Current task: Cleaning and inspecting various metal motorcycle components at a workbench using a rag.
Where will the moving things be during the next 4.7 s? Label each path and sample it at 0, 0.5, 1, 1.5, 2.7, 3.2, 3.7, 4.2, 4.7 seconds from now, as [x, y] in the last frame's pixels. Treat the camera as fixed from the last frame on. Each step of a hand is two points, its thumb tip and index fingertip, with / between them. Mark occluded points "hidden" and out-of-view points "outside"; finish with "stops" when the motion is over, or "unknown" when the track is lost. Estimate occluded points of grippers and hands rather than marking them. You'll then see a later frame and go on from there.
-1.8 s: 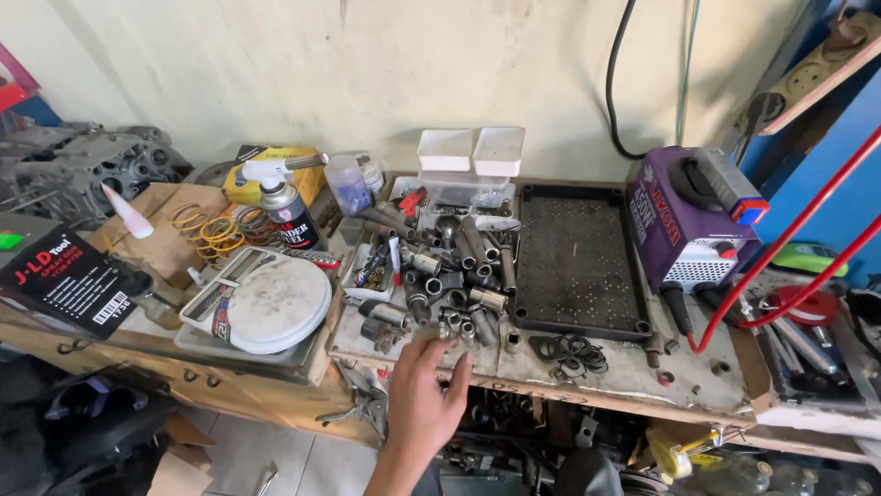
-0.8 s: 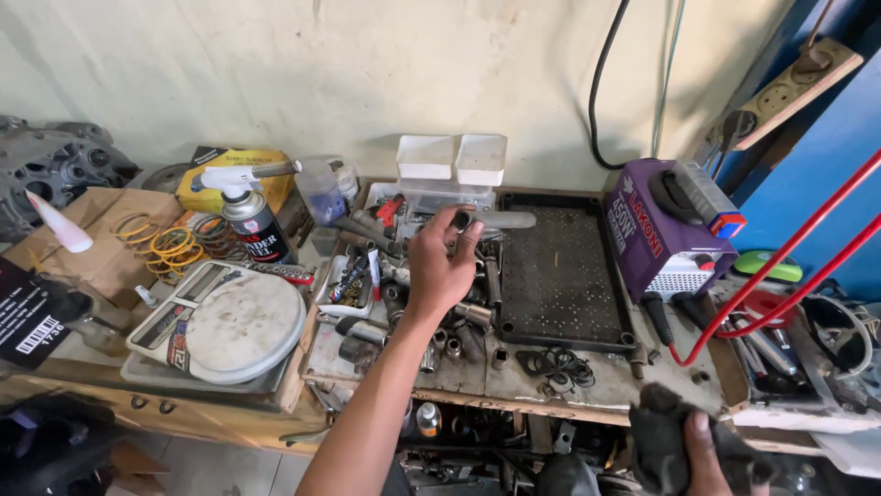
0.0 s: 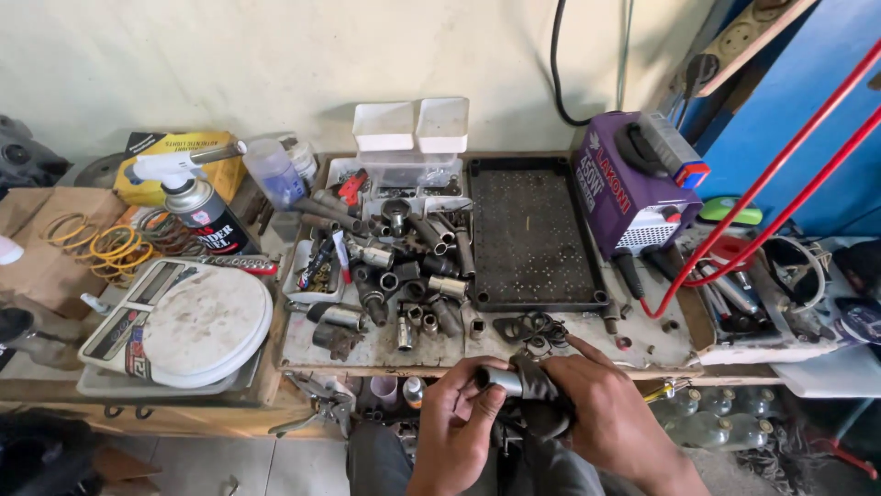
long grey metal tube socket: [509, 382] [502, 402] [461, 398] [464, 397] [466, 436] hidden hidden hidden hidden
dark dirty rag: [542, 400] [559, 448] [594, 446] [551, 474] [566, 455] [530, 411] [534, 400] [566, 417] [595, 277]
left hand: [504, 390]/[507, 371] [473, 389]/[492, 373] [386, 367]/[418, 357] [383, 368]/[410, 359] [419, 408]/[445, 388] [480, 418]/[502, 375] [556, 428]/[505, 401] [438, 205]/[418, 202] [426, 220]/[407, 201]
right hand: [558, 416]/[540, 368] [559, 422]/[556, 418] [617, 474]/[617, 438] [581, 466]/[564, 443] [593, 421]/[573, 422] [549, 454]/[530, 395] [550, 413]/[544, 399] [586, 407]/[588, 401] [593, 295]/[616, 241]

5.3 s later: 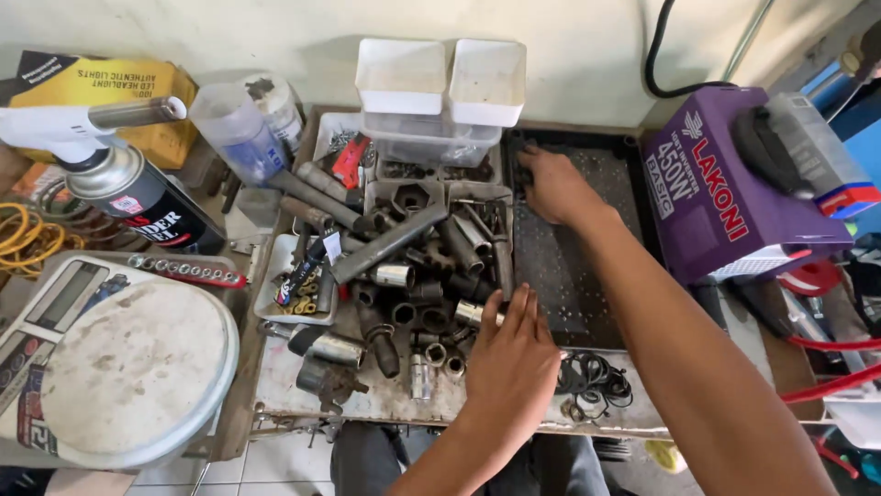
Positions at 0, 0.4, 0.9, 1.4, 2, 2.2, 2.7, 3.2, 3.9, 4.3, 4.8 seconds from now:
dark dirty rag: [524, 168] [540, 242] [529, 180] [535, 165] [582, 174] [583, 188] [564, 182] [573, 298] [631, 184] [580, 270] [598, 159]
left hand: [547, 362]/[533, 317] [552, 359]/[522, 304] [560, 358]/[530, 317] [559, 364]/[526, 327] [558, 356]/[528, 327] [560, 356]/[528, 328] [565, 356]/[530, 334] [567, 358]/[534, 328] [566, 360]/[533, 320] [568, 358]/[533, 320] [558, 366]/[531, 316]
right hand: [532, 193]/[521, 171] [559, 257]/[531, 224] [546, 191]/[525, 165] [561, 181]/[539, 167] [585, 179]/[582, 171] [598, 207]/[582, 185] [581, 204]/[554, 172] [602, 295]/[545, 268] [614, 218]/[619, 207] [611, 285]/[577, 242] [591, 179]/[589, 175]

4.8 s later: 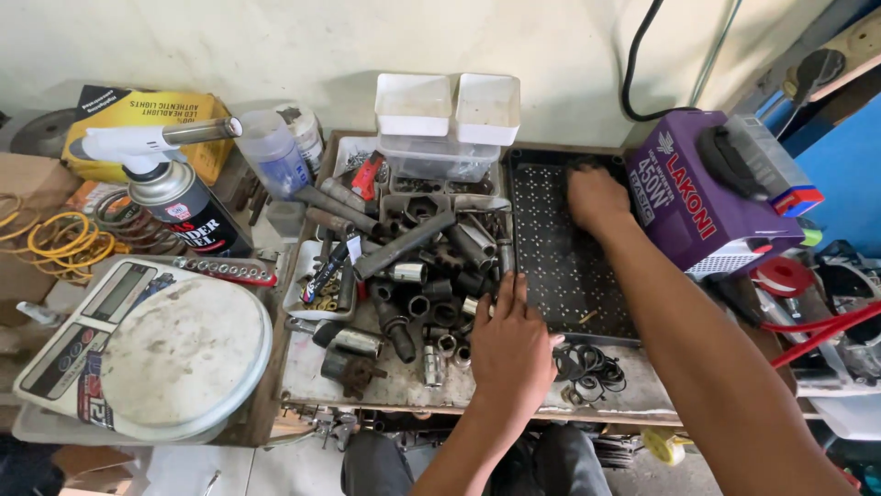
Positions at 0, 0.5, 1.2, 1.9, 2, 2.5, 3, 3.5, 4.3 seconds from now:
dark dirty rag: [582, 169] [536, 269] [623, 319] [607, 286] [608, 284] [596, 290] [589, 312] [562, 307] hidden
left hand: [552, 350]/[526, 305] [559, 342]/[529, 309] [558, 342]/[531, 303] [559, 341]/[532, 307] [559, 341]/[532, 307] [570, 352]/[547, 315] [559, 343]/[532, 313] stops
right hand: [576, 186]/[575, 184] [563, 280]/[526, 251] [639, 337]/[629, 328] [610, 319]/[612, 310] [602, 313]/[602, 302] [613, 304]/[599, 284] [615, 322]/[581, 301] [541, 324]/[535, 321] [601, 321]/[626, 313]

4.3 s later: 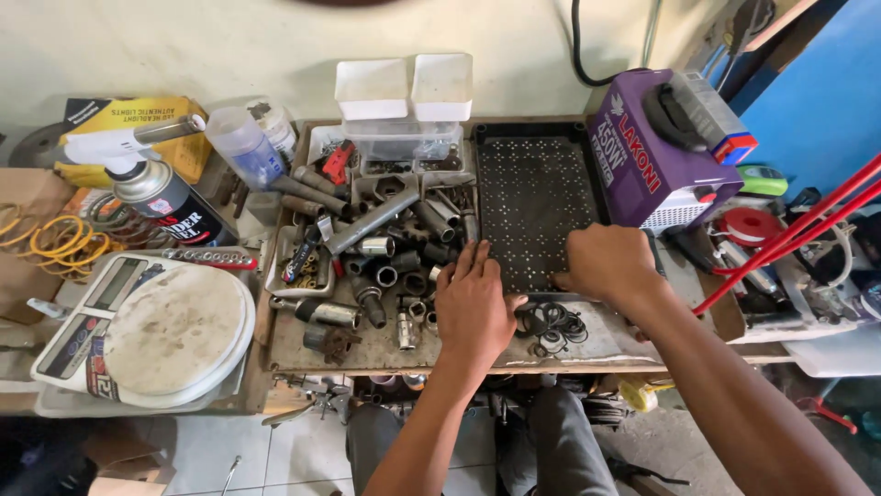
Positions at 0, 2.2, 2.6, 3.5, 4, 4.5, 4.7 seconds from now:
long grey metal tube socket: [372, 220] [372, 220] [372, 220] [372, 203] [480, 385] [496, 492] [507, 493]
dark dirty rag: hidden hidden [588, 259] [613, 372] [580, 401] outside [549, 493]
left hand: [520, 301]/[493, 275] [526, 302]/[497, 275] [523, 301]/[505, 285] [354, 218]/[331, 220] [444, 426]/[438, 406] outside/[488, 489] outside/[491, 480]

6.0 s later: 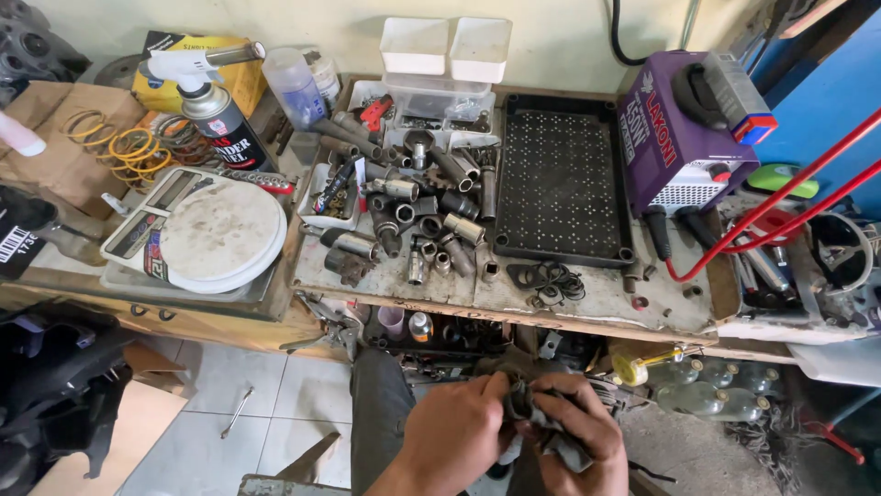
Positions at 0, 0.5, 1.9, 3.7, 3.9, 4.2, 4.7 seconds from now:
dark dirty rag: [541, 411] [545, 415] [553, 263] [601, 309] [611, 299] [604, 308] [592, 302]
left hand: [504, 419]/[498, 390] [527, 430]/[532, 397] [535, 282]/[550, 264] unknown
right hand: [538, 439]/[526, 404] [566, 421]/[536, 412] [542, 259]/[541, 243] [572, 302]/[579, 280] [592, 292]/[598, 273] [580, 303]/[589, 285] [567, 300]/[577, 278]

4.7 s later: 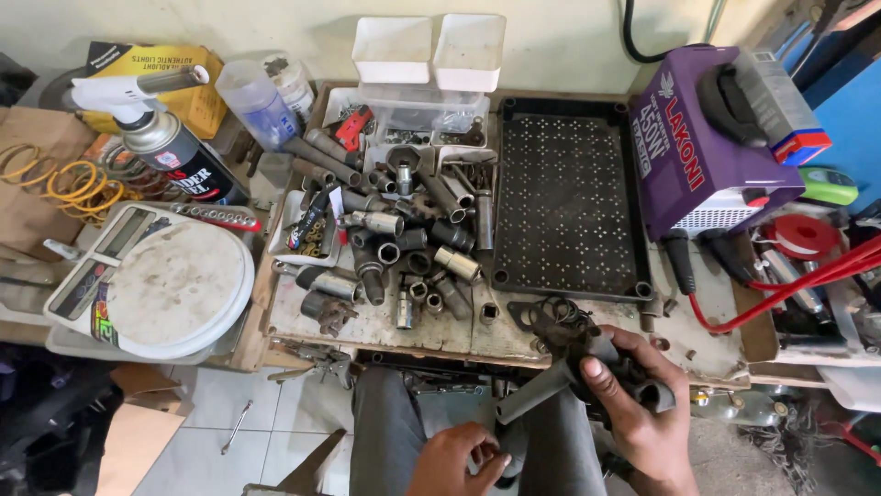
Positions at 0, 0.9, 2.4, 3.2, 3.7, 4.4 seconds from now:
long grey metal tube socket: [542, 387] [550, 386] [591, 467] [534, 368] [506, 386] [529, 392]
dark dirty rag: [617, 369] [593, 362] [612, 401] [583, 436] [583, 467] [570, 454]
left hand: [502, 461]/[494, 460] [551, 406]/[559, 406] [579, 387]/[587, 355] [523, 342]/[521, 320] [486, 336]/[515, 340] [529, 340]/[529, 321]
right hand: [585, 367]/[596, 335] [565, 365]/[560, 333] [568, 404]/[558, 402] [549, 454]/[542, 421] [588, 487]/[556, 428] [547, 457]/[538, 455]

